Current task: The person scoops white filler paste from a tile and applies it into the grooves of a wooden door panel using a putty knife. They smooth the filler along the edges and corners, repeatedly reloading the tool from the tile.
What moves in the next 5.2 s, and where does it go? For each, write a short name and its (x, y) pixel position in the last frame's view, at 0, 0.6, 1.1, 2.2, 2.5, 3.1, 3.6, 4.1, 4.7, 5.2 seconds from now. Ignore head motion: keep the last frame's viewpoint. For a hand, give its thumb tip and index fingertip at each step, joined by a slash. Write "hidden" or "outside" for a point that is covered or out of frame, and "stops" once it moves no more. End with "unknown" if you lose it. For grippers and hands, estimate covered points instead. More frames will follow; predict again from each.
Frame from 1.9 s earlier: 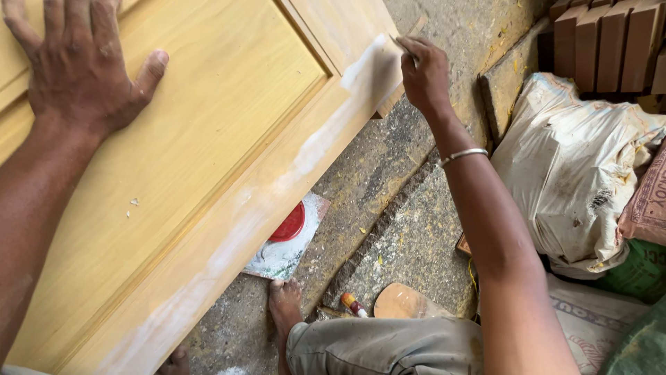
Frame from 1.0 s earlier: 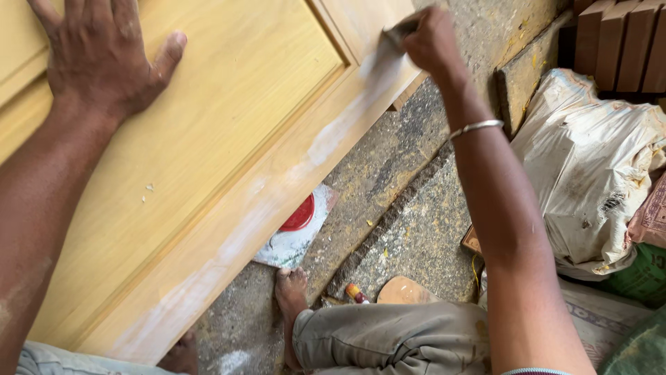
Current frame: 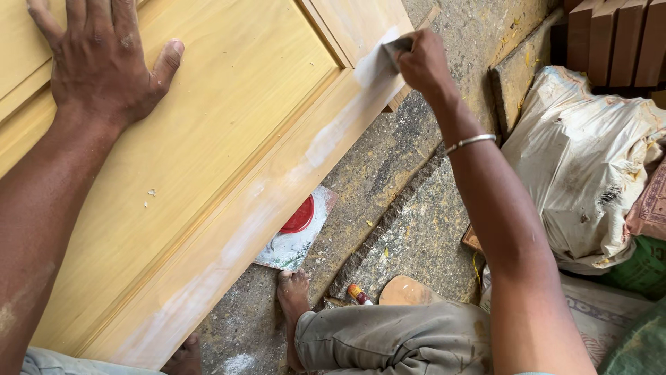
metal putty knife: (394, 51) (268, 188) (423, 53) (297, 172) (242, 248) (456, 161) (426, 98) (425, 73) (426, 53) (407, 52)
left hand: (176, 47)/outside (167, 42)/outside (170, 48)/outside (179, 42)/outside (180, 37)/outside (173, 20)/outside (171, 1)/outside outside outside outside
right hand: (398, 50)/(396, 66) (285, 190)/(271, 187) (421, 56)/(419, 70) (305, 172)/(296, 172) (277, 246)/(254, 242) (451, 159)/(443, 159) (426, 98)/(424, 95) (425, 76)/(428, 65) (428, 67)/(429, 52) (400, 76)/(405, 50)

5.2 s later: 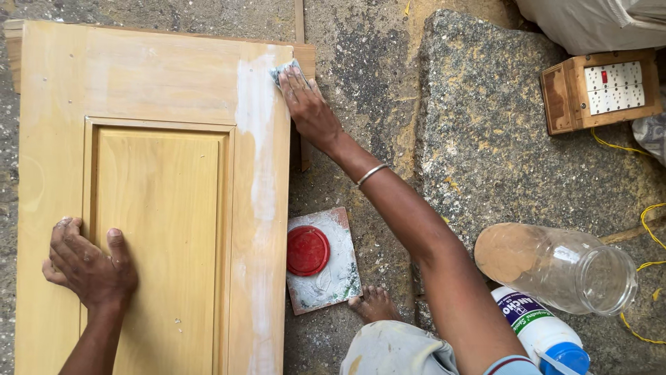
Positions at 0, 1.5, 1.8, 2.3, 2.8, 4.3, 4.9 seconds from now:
metal putty knife: (285, 73) (314, 53) (307, 64) (294, 90) (307, 52) (311, 55) (292, 76)
right hand: (302, 92)/(283, 72) (322, 47)/(311, 44) (305, 71)/(301, 56) (309, 98)/(294, 88) (312, 64)/(308, 51) (314, 60)/(311, 55) (299, 86)/(288, 81)

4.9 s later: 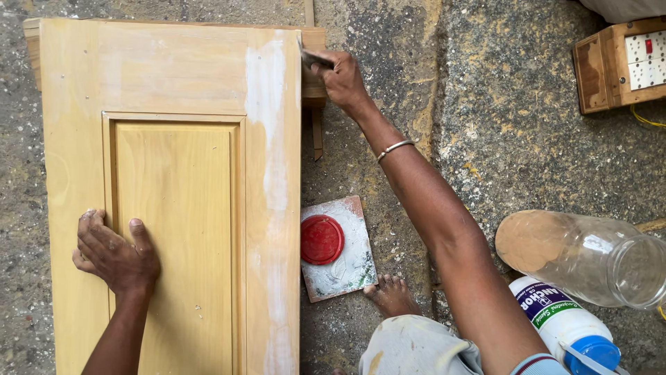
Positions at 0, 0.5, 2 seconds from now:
metal putty knife: (311, 56) (388, 142) hidden
square tile smeared with white filler: (336, 248) (336, 248) (338, 261)
round red lid: (321, 240) (321, 240) (321, 261)
left hand: (138, 221)/(103, 216) (152, 222)/(119, 216) (133, 234)/(94, 221)
right hand: (318, 67)/(307, 62) (387, 136)/(397, 145) (350, 218)/(361, 188)

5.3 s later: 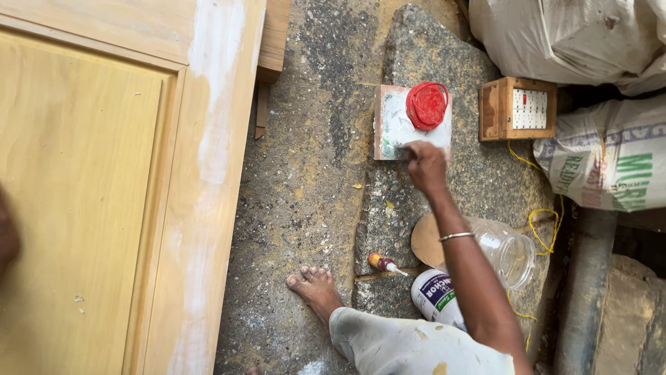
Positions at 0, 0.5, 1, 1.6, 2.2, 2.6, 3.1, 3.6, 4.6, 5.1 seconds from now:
metal putty knife: (403, 151) (409, 130) (438, 114) (142, 49) (127, 35) (187, 76) (168, 7) (149, 4) (154, 16) (306, 9)
right hand: (410, 145)/(404, 145) (414, 132)/(404, 125) (428, 119)/(432, 106) (153, 60)/(144, 53) (129, 15)/(124, 33) (191, 46)/(190, 73) (178, 11)/(186, 20) (151, 11)/(160, 32) (158, 19)/(165, 39) (309, 13)/(316, 28)

